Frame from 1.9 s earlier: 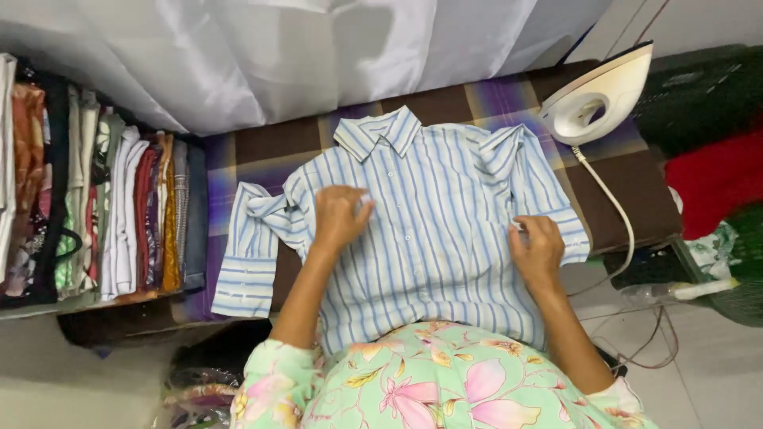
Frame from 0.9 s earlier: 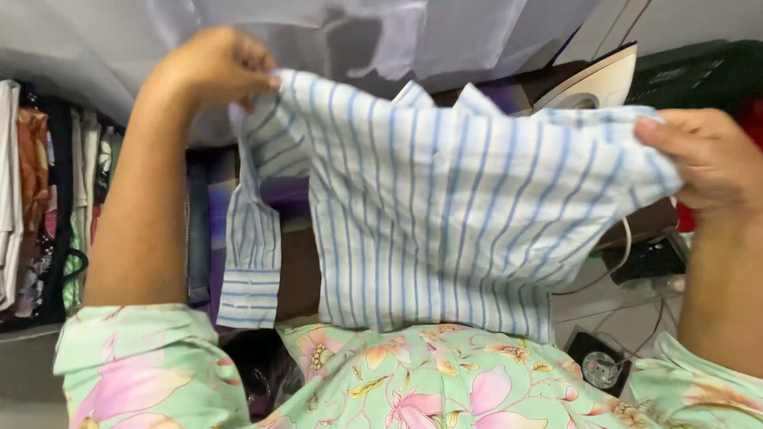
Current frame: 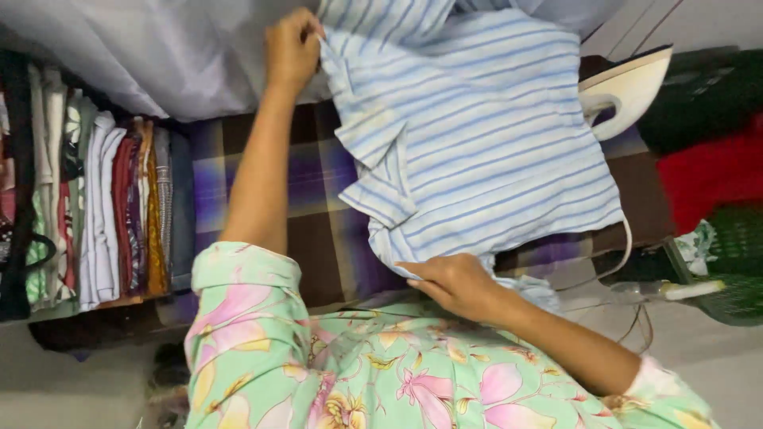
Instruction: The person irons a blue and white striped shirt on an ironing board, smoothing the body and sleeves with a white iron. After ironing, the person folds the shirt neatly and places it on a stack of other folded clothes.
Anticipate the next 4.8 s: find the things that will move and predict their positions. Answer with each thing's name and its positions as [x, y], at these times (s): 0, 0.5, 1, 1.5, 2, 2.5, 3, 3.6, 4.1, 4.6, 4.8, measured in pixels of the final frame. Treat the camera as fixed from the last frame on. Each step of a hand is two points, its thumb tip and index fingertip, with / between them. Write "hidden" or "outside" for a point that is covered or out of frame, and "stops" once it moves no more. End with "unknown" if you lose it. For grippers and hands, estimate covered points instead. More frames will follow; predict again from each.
blue and white striped shirt: [477, 149] [411, 187] [403, 194] [403, 198] [400, 196] [397, 198] [397, 197] [390, 202] stops
left hand: [312, 40]/[321, 36] [252, 96]/[254, 88] [325, 238]/[300, 200] [253, 215]/[247, 188] [202, 237]/[224, 208] [198, 204]/[236, 180] [263, 264]/[245, 264] [264, 275]/[236, 264] [293, 208]/[285, 182] [314, 95]/[313, 97] [321, 96]/[317, 70]
right hand: [415, 284]/[397, 264] [312, 309]/[292, 292] [442, 225]/[439, 213] [490, 223]/[498, 205] [490, 221]/[498, 205] [489, 219]/[496, 202] [521, 209]/[544, 211] [510, 227]/[536, 210] [493, 163]/[496, 146] [494, 85]/[494, 82] [468, 80]/[479, 59]

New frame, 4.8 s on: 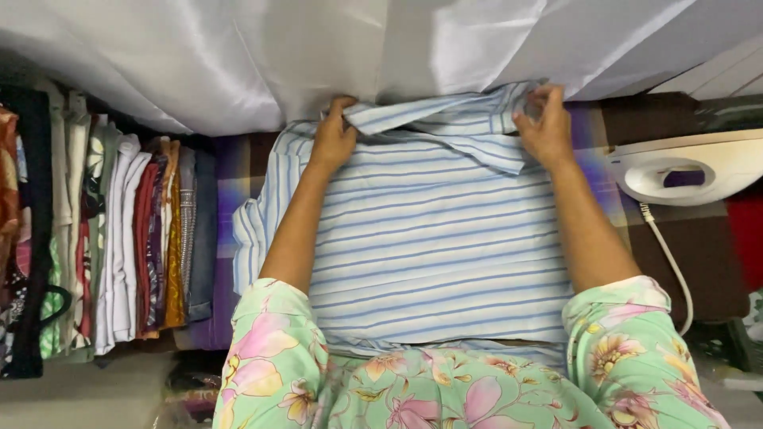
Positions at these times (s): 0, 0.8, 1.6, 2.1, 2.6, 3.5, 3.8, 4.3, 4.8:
left hand: [354, 126]/[352, 97] [283, 143]/[275, 143] [280, 151]/[262, 149] [277, 154]/[257, 154] [269, 153]/[256, 156] [336, 259]/[315, 235] [346, 269]/[319, 241] [345, 271]/[319, 245] [329, 342]/[319, 355]
right hand: [519, 119]/[536, 96] [524, 102]/[531, 111] [521, 133]/[533, 127] [400, 172]/[419, 147] [485, 149]/[513, 125] [345, 249]/[340, 219] [385, 252]/[394, 215] [502, 232]/[531, 204] [520, 285]/[535, 267]

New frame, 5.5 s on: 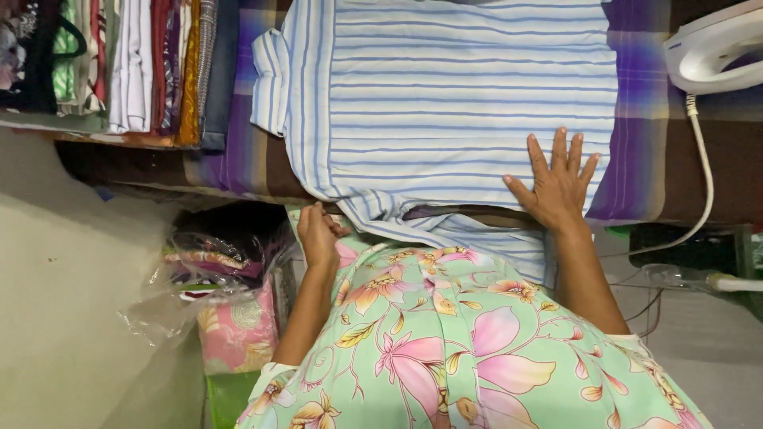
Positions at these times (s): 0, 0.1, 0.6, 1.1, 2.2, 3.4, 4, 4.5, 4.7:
white electric iron: [725, 50] [725, 50] [725, 50] [725, 50] [725, 50] [725, 50] [754, 43] [695, 13] [487, 86]
left hand: [318, 202]/[323, 210] [310, 193]/[308, 200] [302, 181]/[298, 182] [337, 181]/[326, 173] [375, 90]/[361, 52] [371, 71]/[351, 35] [349, 115]/[324, 78] stops
right hand: [507, 176]/[531, 138] [502, 181]/[530, 138] [496, 193]/[530, 139] [497, 181]/[525, 136] [448, 94]/[467, 59] [488, 83]/[505, 55] [716, 65]/[759, 63] [681, 12]/[734, 13] [471, 79]/[507, 58]

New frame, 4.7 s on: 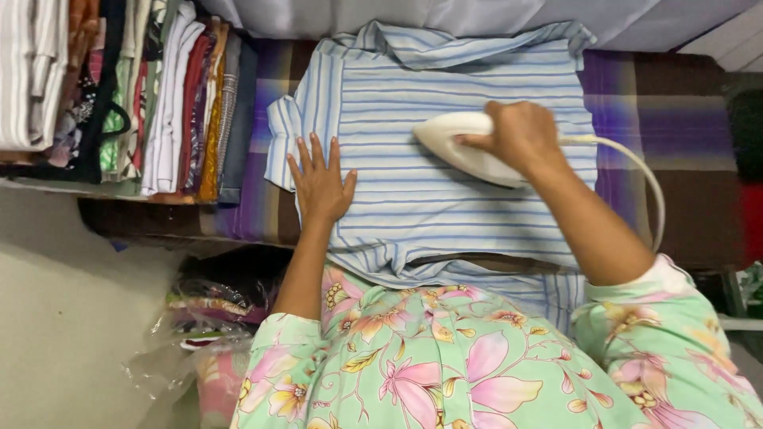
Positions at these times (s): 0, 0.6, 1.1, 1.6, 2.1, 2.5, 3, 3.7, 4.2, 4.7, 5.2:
white electric iron: [479, 148] [504, 104] [481, 88] [371, 96] [358, 85] [351, 77] [368, 100] [412, 77] [494, 81] [415, 148] [476, 187]
right hand: [464, 143]/[495, 124] [487, 93]/[519, 79] [464, 88]/[499, 72] [345, 101]/[373, 81] [329, 88]/[362, 71] [321, 74]/[357, 61] [349, 107]/[371, 83] [389, 74]/[428, 61] [468, 63]/[517, 65] [398, 150]/[437, 129] [463, 191]/[494, 171]

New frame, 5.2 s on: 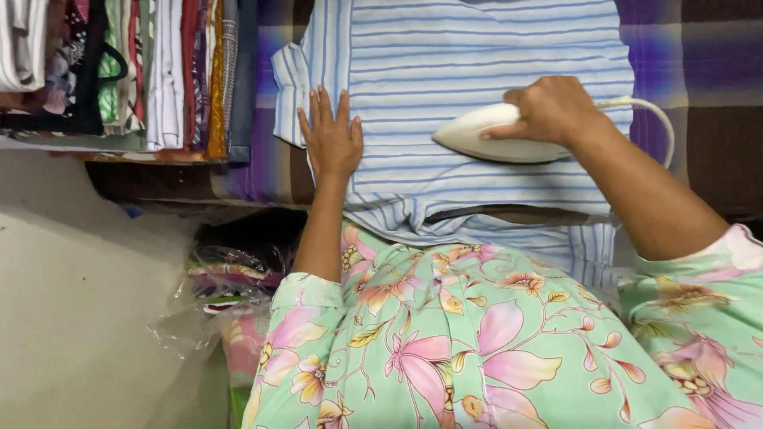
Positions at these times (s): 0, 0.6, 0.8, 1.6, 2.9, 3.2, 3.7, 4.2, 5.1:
white electric iron: [501, 133] [556, 170] [521, 183] [420, 177] [362, 162] [368, 173] [373, 176] [368, 161] [396, 152]
left hand: [357, 118]/[345, 91] [322, 160]/[305, 170] [310, 160]/[304, 174] [308, 148]/[303, 144] [347, 212]/[341, 215] [299, 181]/[299, 182] [292, 129]/[288, 128] [289, 144]/[287, 144] [314, 142]/[312, 137]
right hand: [486, 139]/[519, 116] [543, 176]/[580, 157] [515, 197]/[539, 166] [398, 185]/[426, 161] [330, 159]/[372, 143] [341, 182]/[365, 156] [345, 186]/[367, 160] [335, 158]/[367, 142] [366, 145]/[388, 128]

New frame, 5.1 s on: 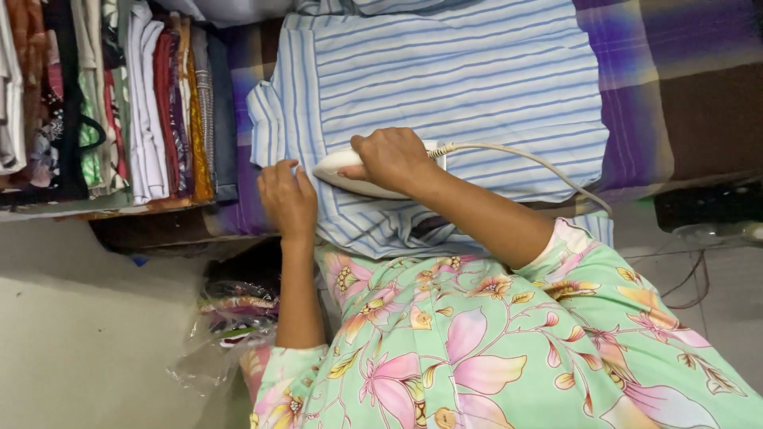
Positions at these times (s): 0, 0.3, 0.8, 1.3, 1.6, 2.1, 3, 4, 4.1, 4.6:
white electric iron: [376, 172] [483, 158] [601, 144] [603, 146] [587, 137] [484, 62] [447, 30] [532, 97] [555, 86] [620, 76]
left hand: [298, 173]/[295, 168] [351, 137]/[333, 113] [363, 140]/[341, 110] [363, 140]/[340, 113] [376, 133]/[348, 97] stops
right hand: [344, 170]/[365, 150] [460, 152]/[486, 132] [592, 124]/[633, 121] [588, 130]/[635, 126] [565, 114]/[615, 125] [457, 47]/[492, 36] [419, 18]/[455, 9] [514, 77]/[561, 76] [536, 62]/[583, 68] [607, 38]/[658, 55]

